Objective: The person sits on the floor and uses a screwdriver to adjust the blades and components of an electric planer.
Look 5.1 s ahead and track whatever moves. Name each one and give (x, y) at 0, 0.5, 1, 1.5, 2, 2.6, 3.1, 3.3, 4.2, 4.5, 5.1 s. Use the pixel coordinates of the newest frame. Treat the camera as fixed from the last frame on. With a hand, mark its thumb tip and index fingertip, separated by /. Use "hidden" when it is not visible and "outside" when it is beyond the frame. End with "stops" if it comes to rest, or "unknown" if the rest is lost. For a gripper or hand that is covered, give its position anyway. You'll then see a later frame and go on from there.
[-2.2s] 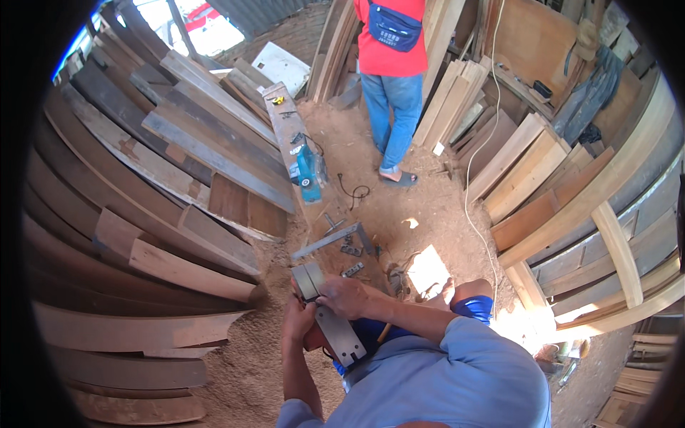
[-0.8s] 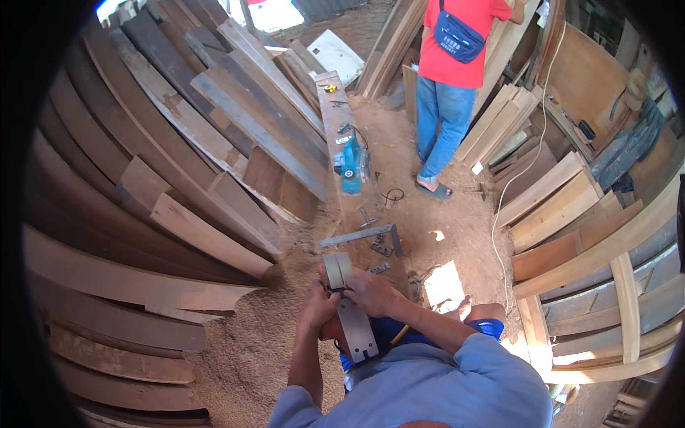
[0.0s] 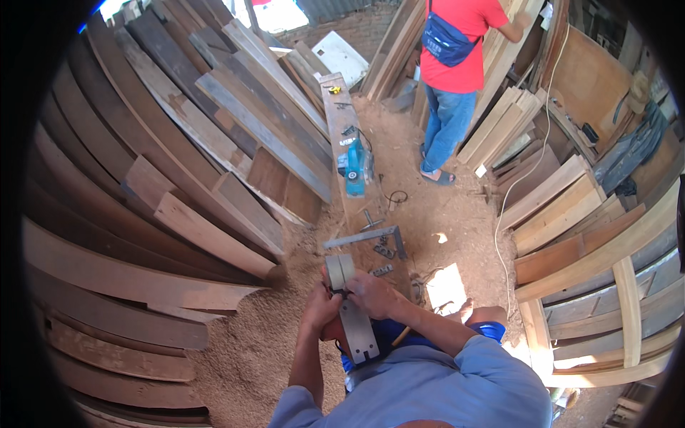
right hand: (348, 294)/(353, 291) (347, 295)/(352, 290) (349, 295)/(352, 291) (349, 296)/(352, 291) (347, 295)/(350, 290) (356, 289)/(359, 283) (443, 303)/(451, 303) (445, 304)/(454, 301) (377, 294)/(377, 290) (353, 301)/(352, 295) (348, 293)/(352, 289)

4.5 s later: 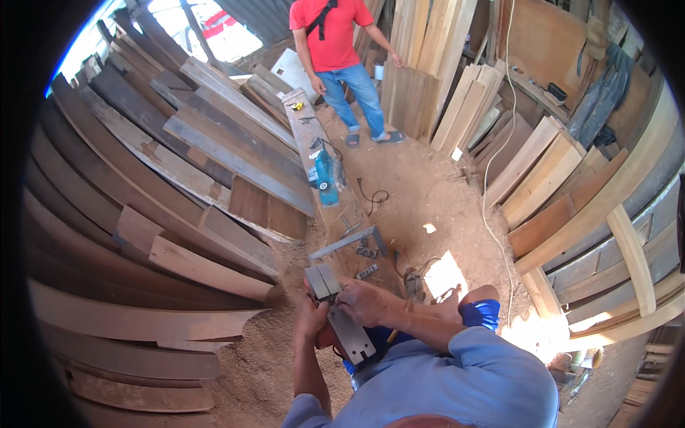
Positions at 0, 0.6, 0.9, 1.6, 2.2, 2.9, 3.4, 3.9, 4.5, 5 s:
right hand: (342, 305)/(340, 299) (336, 299)/(339, 293) (334, 299)/(338, 293) (337, 301)/(339, 297) (328, 296)/(327, 291) (331, 299)/(329, 293) (332, 300)/(332, 295) (336, 302)/(333, 294) (345, 300)/(341, 291) (344, 296)/(338, 288)

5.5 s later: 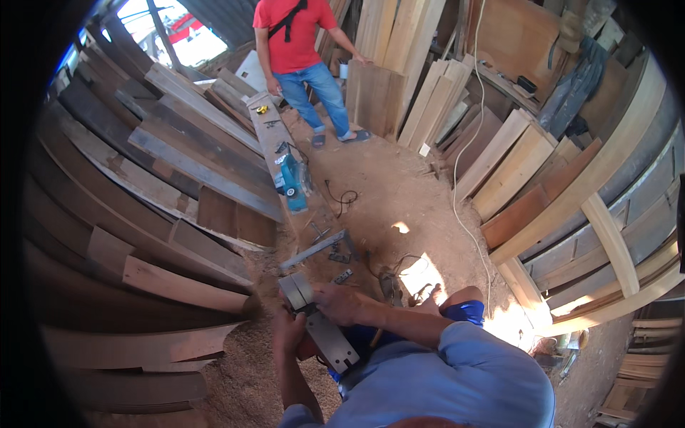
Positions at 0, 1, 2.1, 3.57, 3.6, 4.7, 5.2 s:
small thin dark screwdriver tool: hidden hidden hidden (322, 301) (321, 302) (308, 309) (306, 309)
left hand: (302, 313)/(298, 306) (303, 314)/(301, 303) (307, 319)/(298, 314) (304, 310)/(293, 309) (304, 309)/(293, 308) (286, 302)/(286, 297) (291, 306)/(285, 299)
right hand: (321, 306)/(316, 298) (428, 290)/(440, 293) (337, 247)/(339, 246) (327, 302)/(324, 297) (326, 302)/(322, 298) (313, 308)/(311, 306) (312, 310)/(311, 306)

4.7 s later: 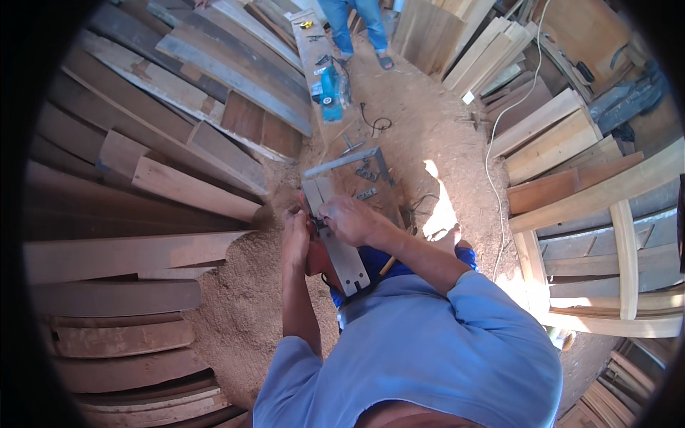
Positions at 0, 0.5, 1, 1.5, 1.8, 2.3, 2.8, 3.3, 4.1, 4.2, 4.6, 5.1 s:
red electric planer with silver sole: (333, 240) (331, 240) (334, 237) (340, 237) (343, 238) (343, 235) (340, 237) (336, 236) (339, 235) (340, 236) (343, 229) (343, 230)
small thin dark screwdriver tool: (322, 221) (320, 222) (326, 217) (332, 215) (334, 214) (331, 213) (333, 216) (327, 218) (329, 215) (331, 216) hidden hidden
left hand: (299, 212)/(300, 208) (304, 217)/(298, 210) (318, 219)/(302, 209) (325, 221)/(310, 210) (327, 221)/(311, 206) (323, 219)/(307, 205) (320, 218)/(306, 205) (312, 216)/(300, 204) (314, 211)/(300, 205) (315, 211)/(301, 204) (307, 207)/(295, 200) (284, 150)/(276, 138)
right hand: (327, 222)/(326, 219) (326, 224)/(326, 219) (326, 220)/(330, 218) (332, 217)/(339, 215) (330, 216)/(338, 215) (329, 216)/(337, 214) (331, 219)/(340, 217) (326, 222)/(333, 218) (328, 221)/(336, 217) (330, 221)/(336, 213) (312, 192)/(305, 171) (311, 198)/(308, 189)

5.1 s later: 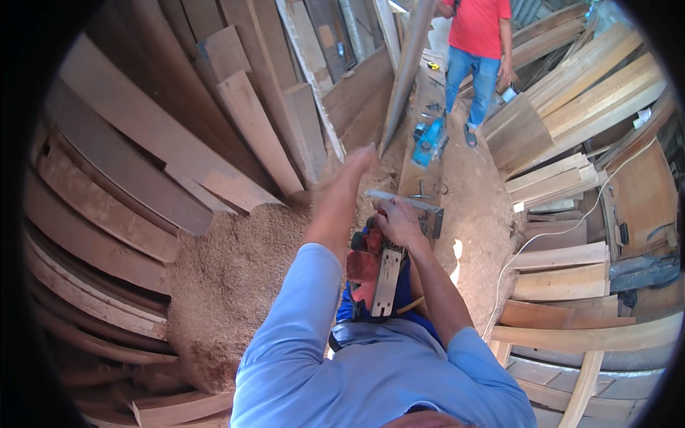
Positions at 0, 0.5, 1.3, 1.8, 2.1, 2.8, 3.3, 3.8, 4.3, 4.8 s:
left hand: (370, 162)/(368, 147) (378, 211)/(358, 190) (389, 240)/(367, 215) (383, 230)/(369, 213) (375, 231)/(363, 209) (373, 241)/(362, 210) (373, 242)/(364, 212) (375, 242)/(366, 212) (373, 241)/(363, 212) (373, 235)/(362, 212)
right hand: (377, 217)/(377, 208) (374, 216)/(375, 210) (395, 196)/(406, 184) (459, 308)/(463, 314) (436, 263)/(438, 258) (385, 245)/(389, 244) stops

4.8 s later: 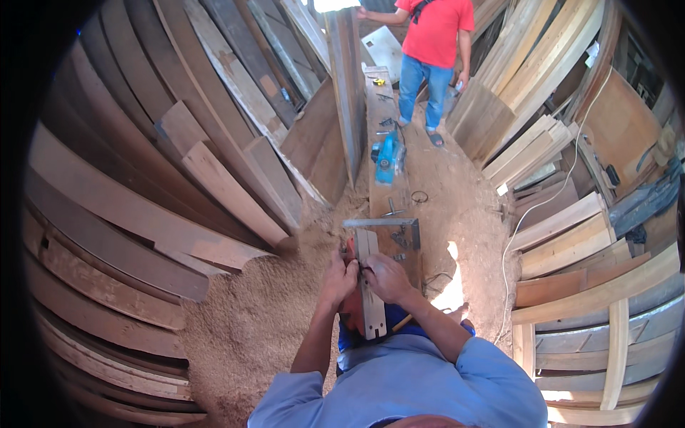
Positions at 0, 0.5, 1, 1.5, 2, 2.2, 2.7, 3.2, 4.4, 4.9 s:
left hand: (352, 263)/(337, 244) (351, 254)/(336, 241) (345, 253)/(329, 241) (344, 254)/(332, 242) (344, 254)/(330, 241) (347, 254)/(333, 241) (335, 254)/(326, 245) stops

